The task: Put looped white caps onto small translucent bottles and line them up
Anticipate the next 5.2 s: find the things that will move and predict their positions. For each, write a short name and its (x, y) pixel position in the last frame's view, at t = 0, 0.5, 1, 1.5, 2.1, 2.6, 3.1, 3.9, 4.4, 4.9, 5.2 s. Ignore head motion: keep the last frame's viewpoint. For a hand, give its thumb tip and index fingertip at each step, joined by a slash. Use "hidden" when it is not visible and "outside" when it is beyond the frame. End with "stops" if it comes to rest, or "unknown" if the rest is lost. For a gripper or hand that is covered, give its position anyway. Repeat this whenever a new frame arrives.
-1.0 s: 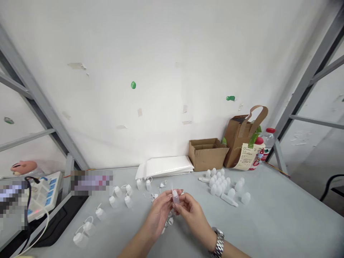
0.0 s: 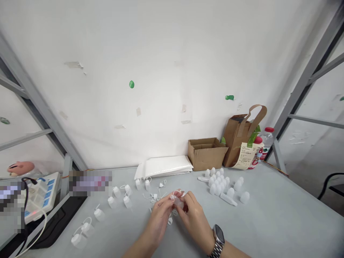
small translucent bottle with looped white cap: (178, 201) (175, 201) (175, 200) (174, 201) (173, 200) (186, 183) (185, 192) (173, 212) (163, 228) (174, 209) (167, 253)
left hand: (175, 198)/(180, 193) (173, 199)/(180, 190) (170, 197)/(178, 191) (169, 197)/(177, 191) (171, 196)/(176, 193) (169, 213)/(164, 207) (176, 213)/(168, 216) (173, 202)/(166, 211) (163, 187)/(159, 201) (158, 215)/(145, 213) (158, 218)/(150, 216)
right hand: (178, 203)/(178, 206) (171, 206)/(179, 207) (171, 209)/(178, 207) (170, 212)/(178, 208) (172, 208)/(173, 209) (185, 188)/(184, 191) (184, 193)/(187, 192) outside (167, 244)/(168, 234) (177, 220)/(178, 217) outside/(172, 257)

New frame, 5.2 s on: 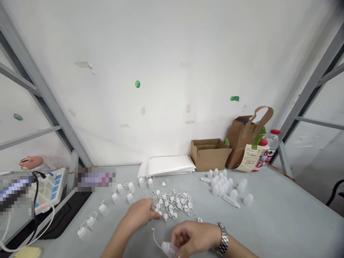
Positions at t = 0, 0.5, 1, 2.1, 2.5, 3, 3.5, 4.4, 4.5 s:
small translucent bottle with looped white cap: (170, 249) (172, 210) (177, 200) (177, 198) (178, 197) (180, 193) (178, 200) (177, 202) (175, 203)
left hand: (161, 216)/(153, 214) (158, 203)/(154, 202) (170, 189)/(171, 189) (173, 191)/(174, 189) (175, 193)/(176, 190) (171, 188)/(174, 195) (172, 192)/(174, 193) (172, 189)/(174, 188) (170, 187)/(174, 183)
right hand: outside/(174, 254) (171, 217)/(175, 218) (176, 206)/(181, 205) (179, 199)/(178, 203) (179, 199)/(180, 204) (182, 198)/(182, 200) (178, 205)/(179, 206) (181, 199)/(175, 212) (180, 200)/(174, 213)

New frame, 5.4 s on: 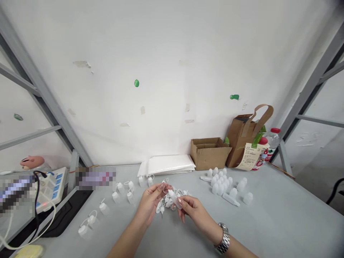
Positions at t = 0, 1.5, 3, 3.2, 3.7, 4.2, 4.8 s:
small translucent bottle with looped white cap: (175, 199) (178, 196) (179, 195) (179, 195) (179, 196) (179, 193) (177, 196)
left hand: (165, 184)/(167, 185) (168, 188)/(171, 190) (167, 186)/(171, 188) (167, 186)/(171, 188) (170, 188)/(172, 191) (167, 183)/(173, 186) (169, 187)/(172, 188)
right hand: (179, 198)/(174, 209) (181, 198)/(179, 204) (183, 197)/(179, 200) (183, 197)/(179, 199) (182, 199)/(179, 200) (182, 195)/(179, 200) (181, 198)/(179, 205)

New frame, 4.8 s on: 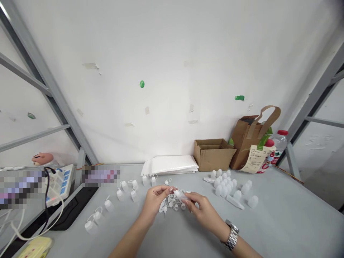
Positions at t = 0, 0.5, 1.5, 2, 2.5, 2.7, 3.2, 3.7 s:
small translucent bottle with looped white cap: (181, 196) (180, 196) (129, 213) (110, 217) stops
small translucent bottle: (209, 180) (209, 180) (209, 180) (209, 180) (209, 180) (207, 181) (200, 183) (194, 185)
right hand: (185, 198)/(182, 205) (184, 199)/(179, 200) (126, 221)/(130, 218) (110, 225)/(116, 217) (177, 190)/(177, 187) (205, 178)/(203, 180) (199, 179)/(196, 181) (192, 186)/(189, 184)

